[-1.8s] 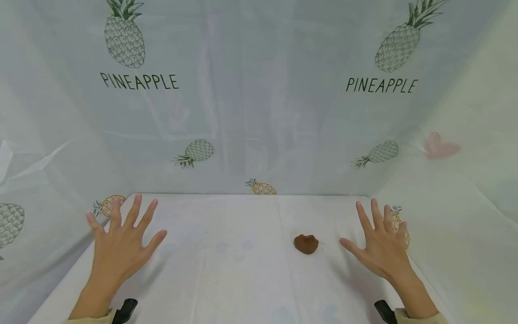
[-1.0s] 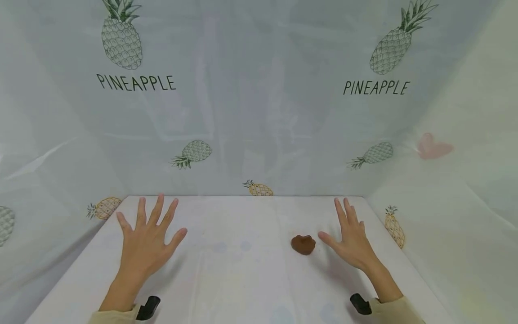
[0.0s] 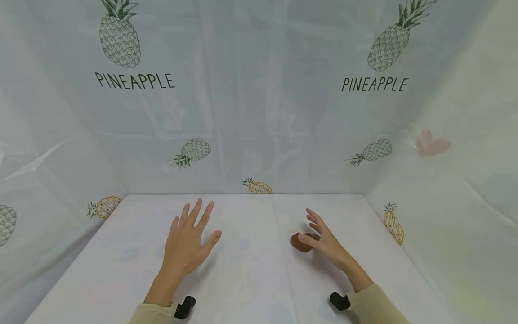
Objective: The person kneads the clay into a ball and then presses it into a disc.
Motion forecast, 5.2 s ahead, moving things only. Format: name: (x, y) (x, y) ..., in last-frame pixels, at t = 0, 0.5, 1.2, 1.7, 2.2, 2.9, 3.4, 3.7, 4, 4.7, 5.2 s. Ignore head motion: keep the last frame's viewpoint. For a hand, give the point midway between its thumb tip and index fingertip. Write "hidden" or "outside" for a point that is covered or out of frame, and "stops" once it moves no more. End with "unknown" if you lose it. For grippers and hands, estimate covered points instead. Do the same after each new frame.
brown clay lump: (303, 242) (303, 242) (302, 241) (303, 241) (304, 241) (308, 238) (313, 229) (307, 221) (292, 221) (264, 224) (257, 223)
left hand: (215, 220) (224, 221) (241, 224) (243, 221) (241, 218) (238, 216) (253, 218) (258, 217) (256, 211) (244, 202) (238, 197)
right hand: (306, 225) (296, 233) (296, 244) (296, 244) (298, 245) (306, 236) (313, 224) (307, 217) (292, 217) (263, 219) (256, 218)

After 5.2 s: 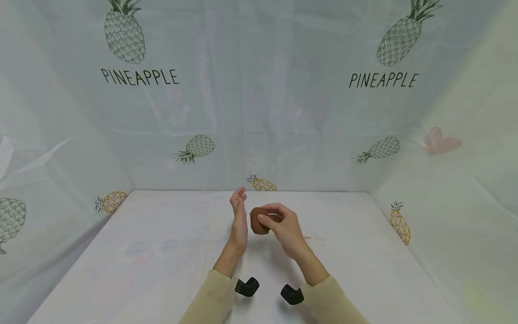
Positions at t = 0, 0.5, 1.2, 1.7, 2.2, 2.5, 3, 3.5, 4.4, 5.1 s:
brown clay lump: (261, 221) (253, 219) (248, 221) (257, 220) (265, 222) (265, 221) (255, 223) (267, 224) (249, 223) (263, 221)
left hand: (242, 194) (232, 190) (224, 189) (230, 188) (242, 193) (241, 193) (232, 190) (247, 201) (229, 189) (244, 195)
right hand: (260, 215) (252, 214) (252, 215) (263, 205) (273, 193) (284, 184) (280, 192) (290, 180) (276, 190) (283, 182)

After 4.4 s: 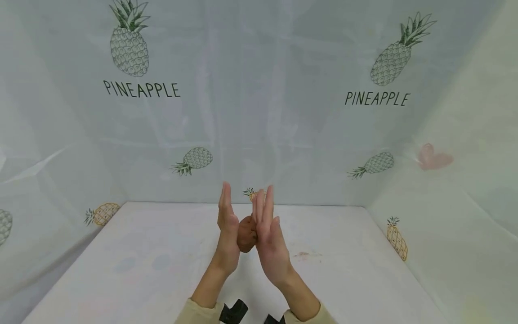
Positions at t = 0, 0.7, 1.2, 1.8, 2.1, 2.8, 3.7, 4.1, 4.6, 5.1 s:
brown clay lump: (247, 234) (261, 232) (237, 234) (258, 235) (265, 238) (244, 241) (273, 241) (250, 241) (250, 241) (268, 241)
left hand: (227, 199) (242, 206) (212, 195) (244, 204) (247, 206) (221, 198) (264, 215) (234, 200) (233, 200) (254, 208)
right hand: (274, 201) (281, 194) (261, 205) (287, 192) (284, 192) (259, 205) (295, 190) (261, 201) (270, 200) (287, 192)

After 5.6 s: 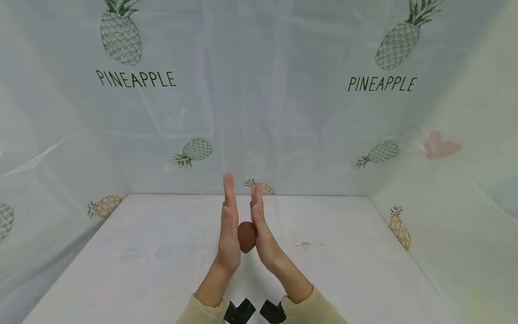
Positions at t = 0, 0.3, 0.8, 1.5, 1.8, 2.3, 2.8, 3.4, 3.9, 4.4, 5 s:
brown clay lump: (247, 237) (237, 237) (258, 234) (254, 236) (242, 237) (265, 234) (249, 237) (256, 236) (260, 236) (239, 238) (259, 237)
left hand: (226, 191) (212, 187) (241, 197) (233, 198) (216, 191) (248, 203) (227, 196) (239, 199) (241, 200) (215, 190) (243, 201)
right hand: (259, 195) (252, 199) (280, 189) (272, 194) (265, 198) (298, 187) (269, 196) (281, 191) (276, 191) (257, 201) (280, 192)

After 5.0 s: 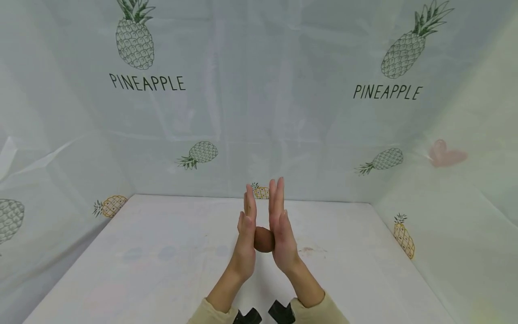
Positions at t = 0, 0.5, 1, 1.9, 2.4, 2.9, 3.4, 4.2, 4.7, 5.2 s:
brown clay lump: (264, 239) (263, 241) (265, 239) (255, 239) (242, 237) (266, 238) (244, 239) (269, 238) (249, 241) (266, 239)
left hand: (249, 203) (249, 203) (250, 204) (240, 200) (221, 194) (253, 204) (224, 193) (254, 205) (231, 196) (252, 204)
right hand: (285, 195) (281, 198) (287, 194) (267, 200) (263, 202) (283, 192) (258, 203) (287, 191) (264, 201) (286, 193)

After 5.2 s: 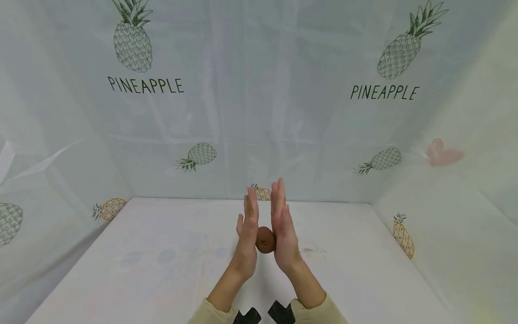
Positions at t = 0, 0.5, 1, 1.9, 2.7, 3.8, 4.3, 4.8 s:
brown clay lump: (265, 240) (256, 241) (248, 241) (257, 243) (264, 243) (265, 244) (251, 246) (250, 244)
left hand: (251, 205) (242, 202) (228, 198) (238, 202) (247, 205) (250, 207) (235, 199) (231, 198)
right hand: (285, 193) (268, 200) (267, 201) (271, 198) (286, 196) (287, 195) (260, 203) (264, 203)

